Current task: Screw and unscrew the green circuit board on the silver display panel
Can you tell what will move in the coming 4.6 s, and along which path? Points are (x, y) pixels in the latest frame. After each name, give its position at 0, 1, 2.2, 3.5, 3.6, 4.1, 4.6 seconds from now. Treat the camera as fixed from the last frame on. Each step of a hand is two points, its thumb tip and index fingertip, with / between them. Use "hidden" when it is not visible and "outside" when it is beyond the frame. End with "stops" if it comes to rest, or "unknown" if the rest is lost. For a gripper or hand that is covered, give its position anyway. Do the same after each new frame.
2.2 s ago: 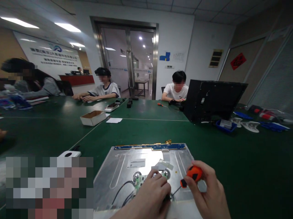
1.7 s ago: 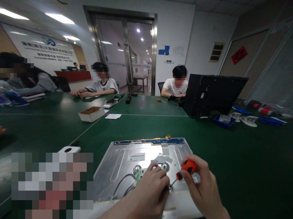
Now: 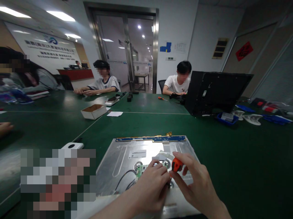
right hand: (174, 171)/(173, 155) (179, 170)/(173, 157) (178, 170)/(172, 156) (179, 168)/(172, 156) (179, 169)/(173, 155) (180, 169)/(176, 156) (177, 171)/(180, 158)

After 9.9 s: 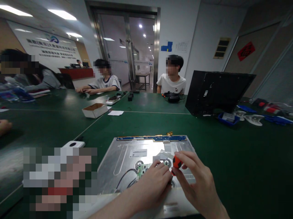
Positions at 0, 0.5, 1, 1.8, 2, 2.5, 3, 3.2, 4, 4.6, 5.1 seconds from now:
orange and black screwdriver: (176, 164) (179, 165) (177, 165) (178, 166) (178, 167) (178, 166) (175, 166) (178, 166) (180, 169) (179, 167) (180, 166)
left hand: (171, 184)/(174, 179) (171, 185)/(173, 181) (171, 184)/(173, 181) (170, 185)/(173, 181) (170, 187)/(172, 182) (170, 187)/(174, 180) (170, 187)/(175, 181) (170, 188)/(174, 183) (169, 189)/(173, 184) stops

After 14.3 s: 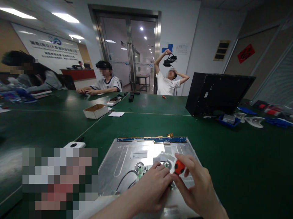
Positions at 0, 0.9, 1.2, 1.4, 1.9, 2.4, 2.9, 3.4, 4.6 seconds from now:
right hand: (176, 175)/(176, 157) (176, 174)/(176, 159) (179, 173)/(175, 156) (176, 174)/(177, 161) (177, 176)/(178, 164) (178, 173)/(177, 159) (179, 176)/(177, 160) (174, 177)/(176, 164) (175, 176)/(175, 164)

